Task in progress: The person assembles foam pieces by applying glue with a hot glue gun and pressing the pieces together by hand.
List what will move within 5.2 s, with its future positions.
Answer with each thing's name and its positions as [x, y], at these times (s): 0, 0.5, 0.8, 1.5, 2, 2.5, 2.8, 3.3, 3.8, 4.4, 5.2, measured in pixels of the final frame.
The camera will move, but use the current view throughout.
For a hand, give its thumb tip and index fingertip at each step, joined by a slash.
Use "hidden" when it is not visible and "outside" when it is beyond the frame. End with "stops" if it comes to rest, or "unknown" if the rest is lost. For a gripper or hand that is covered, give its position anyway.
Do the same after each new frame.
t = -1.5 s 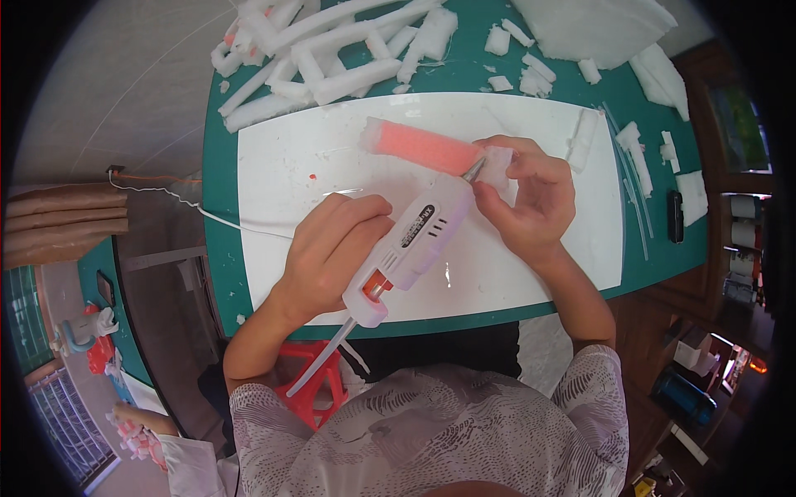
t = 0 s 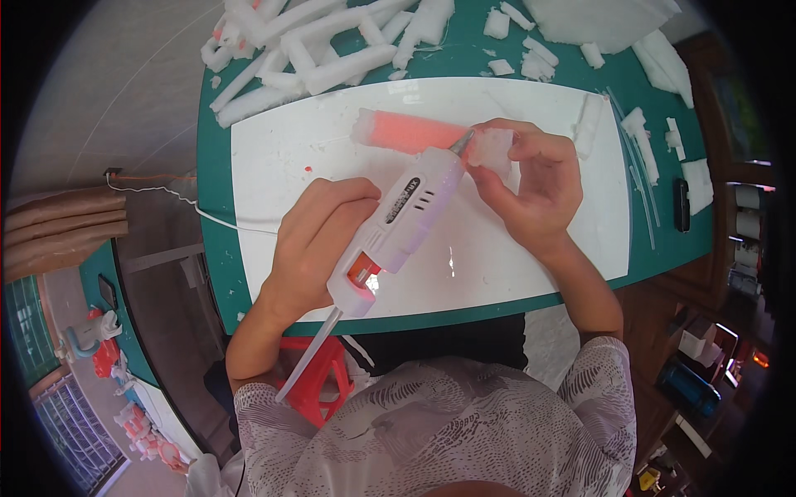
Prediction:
white hot glue gun: [398, 219] [399, 220] [401, 225] [351, 193] [314, 177] stops
pink and white foam frame: [428, 137] [428, 136] [427, 137] [435, 143] [426, 142] [418, 163] [418, 171] stops
left hand: [380, 245]/[375, 206] [379, 246]/[373, 207] [380, 246]/[376, 209] [331, 218]/[329, 185] [284, 220]/[291, 184] [357, 205]/[364, 148] [418, 194]/[425, 143] [424, 186]/[420, 143] [427, 192]/[431, 144] [426, 185]/[421, 150] [426, 184]/[421, 152]
right hand: [468, 178]/[506, 149] [468, 178]/[503, 148] [466, 177]/[503, 147] [466, 162]/[509, 134] [469, 161]/[508, 136] [462, 184]/[495, 154] [460, 190]/[488, 158] [461, 184]/[483, 154] [456, 189]/[472, 155] stops

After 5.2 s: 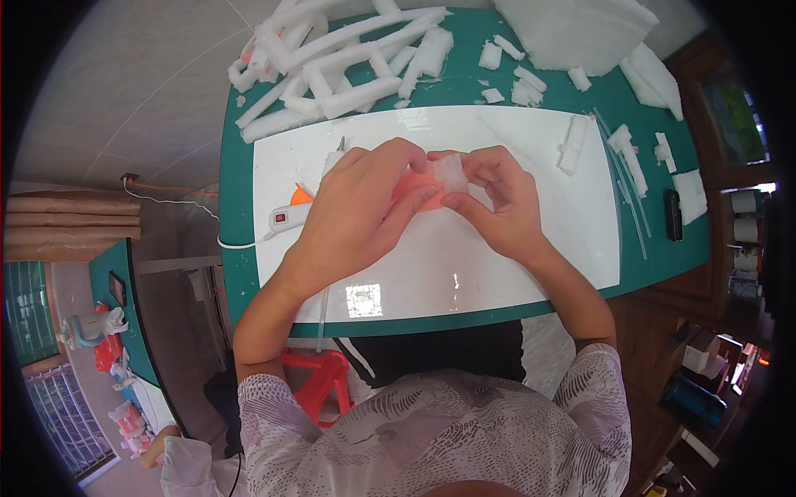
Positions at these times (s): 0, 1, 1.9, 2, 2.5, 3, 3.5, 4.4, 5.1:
pink and white foam frame: [417, 184] [407, 156] [268, 66] [257, 86] [347, 86] [358, 98] [351, 141] [473, 59] [473, 59]
left hand: [421, 195]/[417, 168] [338, 135]/[342, 108] [216, 123]/[277, 79] [206, 147]/[276, 90] [280, 135]/[247, 79] [298, 152]/[263, 82] [304, 171]/[294, 108] [327, 151]/[329, 122] [402, 63]/[403, 55]
right hand: [443, 200]/[459, 173] [462, 150]/[473, 133] [467, 140]/[463, 124] [460, 149]/[460, 131] [448, 160]/[453, 141] [450, 162]/[455, 142] [445, 162]/[449, 142] [460, 147]/[464, 128] [450, 148]/[450, 138]

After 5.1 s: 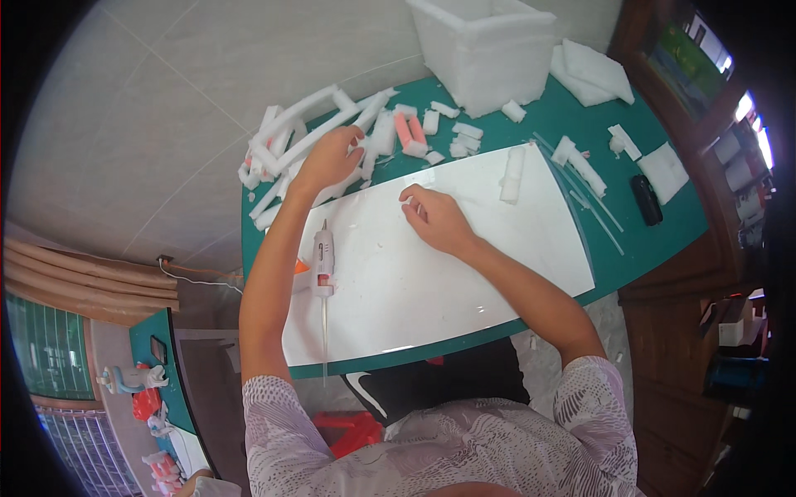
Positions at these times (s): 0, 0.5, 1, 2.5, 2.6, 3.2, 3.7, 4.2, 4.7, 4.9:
small white foam frame: [333, 186] [333, 186] [333, 186] [287, 125] [275, 120] [304, 138] [290, 155] [318, 145] [348, 156] [348, 156]
wide white foam strip: hidden hidden hidden hidden hidden hidden hidden hidden [344, 129] [357, 92]
narrow white foam strip: hidden [369, 103] [358, 92] [388, 118] stops
left hand: [358, 151]/[358, 143] [363, 109]/[359, 99] [363, 85]/[351, 76] [284, 131]/[289, 99] [271, 121]/[277, 89] [298, 111]/[311, 91] [296, 124]/[299, 102] [295, 123]/[293, 101] [344, 149]/[340, 123] [361, 113]/[360, 84]

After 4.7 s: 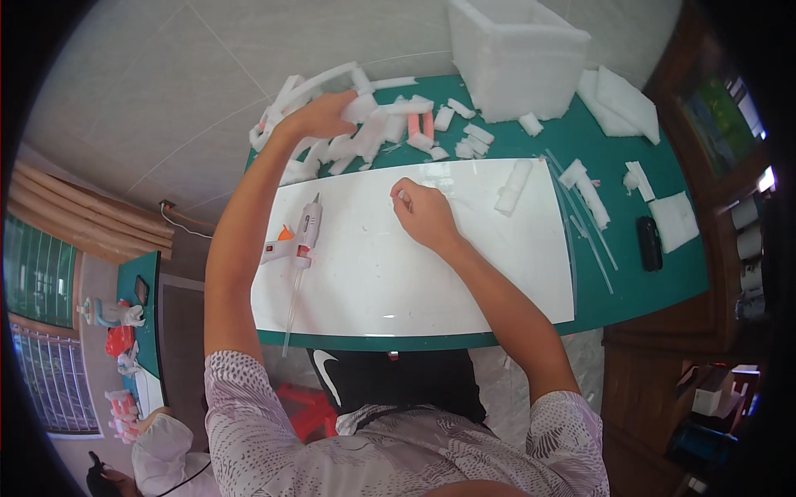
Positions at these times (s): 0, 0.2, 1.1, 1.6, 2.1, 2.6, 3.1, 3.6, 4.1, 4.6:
wide white foam strip: [359, 109] [380, 76] [403, 81] [368, 72] [340, 151] [345, 156] [341, 164] [378, 208] [368, 208] [378, 199]
left hand: [355, 129]/[357, 103] [379, 97]/[385, 69] [396, 80]/[404, 79] [370, 56]/[376, 54] [346, 157]/[342, 150] [340, 169]/[337, 156] [332, 181]/[325, 162] [344, 232]/[339, 205] [374, 175]/[359, 166] [375, 183]/[370, 154]
right hand: [397, 202]/[396, 199] [398, 202]/[398, 199] [393, 206]/[392, 202] [398, 205]/[397, 200] [401, 201]/[401, 198] [396, 200]/[395, 198] [391, 201]/[391, 198] [372, 199]/[374, 198] [374, 214]/[379, 209] [379, 213]/[385, 207]

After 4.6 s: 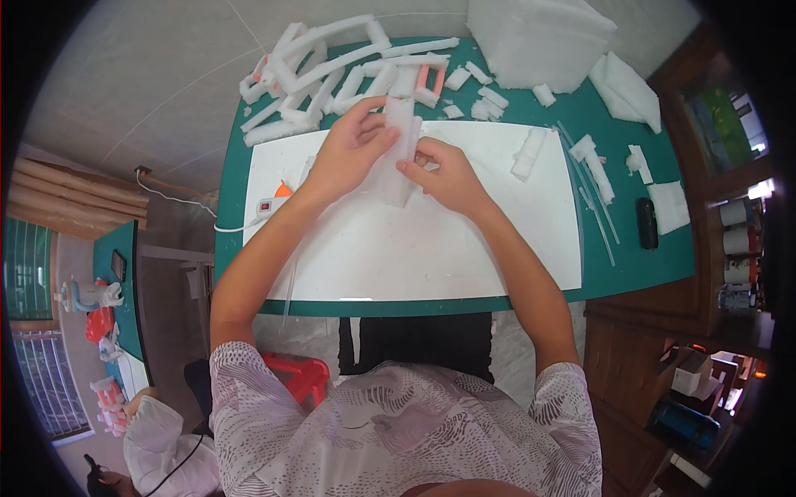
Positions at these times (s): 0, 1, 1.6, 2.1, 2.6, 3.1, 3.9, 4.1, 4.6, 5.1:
wide white foam strip: [398, 152] [406, 155] [392, 162] [400, 148] [396, 157] [398, 157] [384, 172] [386, 180] [417, 164] [427, 159]
left hand: [399, 134]/[393, 104] [389, 165]/[409, 128] [389, 179]/[383, 123] [409, 163]/[390, 132] [395, 142]/[400, 130] [401, 145]/[401, 133] [390, 150]/[399, 158] [398, 157]/[406, 162] [266, 193]/[269, 167] [283, 213]/[295, 185]
right hand: [398, 167]/[402, 161] [395, 181]/[406, 172] [390, 193]/[398, 180] [389, 193]/[406, 189] [394, 177]/[391, 174] [395, 174]/[395, 174] [404, 187]/[375, 178] [398, 200]/[373, 194] [405, 175]/[407, 159] [414, 162]/[418, 148]

